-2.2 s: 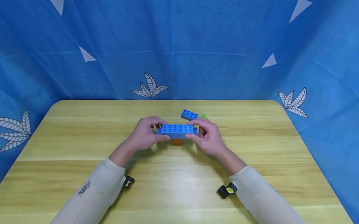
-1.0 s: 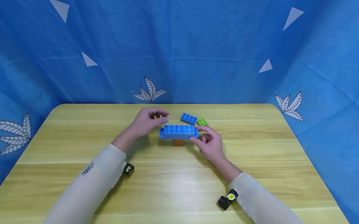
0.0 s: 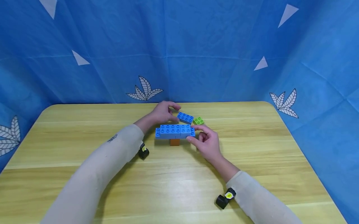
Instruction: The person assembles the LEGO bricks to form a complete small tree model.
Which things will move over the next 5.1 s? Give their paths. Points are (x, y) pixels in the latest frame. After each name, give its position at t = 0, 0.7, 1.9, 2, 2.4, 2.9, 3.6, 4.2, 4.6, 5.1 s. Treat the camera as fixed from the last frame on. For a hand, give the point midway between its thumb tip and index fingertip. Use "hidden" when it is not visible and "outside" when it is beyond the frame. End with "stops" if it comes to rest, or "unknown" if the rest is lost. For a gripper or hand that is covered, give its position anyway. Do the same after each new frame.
blue 2x4 LEGO brick: (185, 118) (182, 117) (175, 116) (175, 118) (175, 124) (175, 126) stops
left hand: (182, 114) (180, 116) (170, 116) (171, 118) (171, 124) (171, 127) stops
right hand: (191, 132) (191, 132) (191, 133) (191, 133) (191, 133) (191, 133) (184, 124) (181, 126) (181, 126) (190, 120)

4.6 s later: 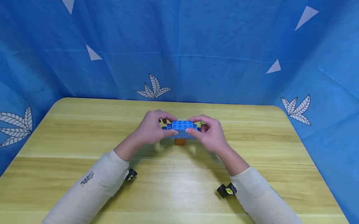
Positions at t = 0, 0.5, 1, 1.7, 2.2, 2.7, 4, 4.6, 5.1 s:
lime green 2x2 LEGO brick: (206, 122) (206, 122) (206, 122) (205, 118) (196, 115) (187, 121) (184, 122) stops
left hand: (179, 127) (179, 127) (180, 128) (180, 128) (180, 128) (180, 128) (180, 127) (174, 127) (167, 131)
right hand: (189, 126) (198, 120) (207, 123) (207, 119) (199, 116) (190, 121) (184, 123) (195, 127) (202, 134)

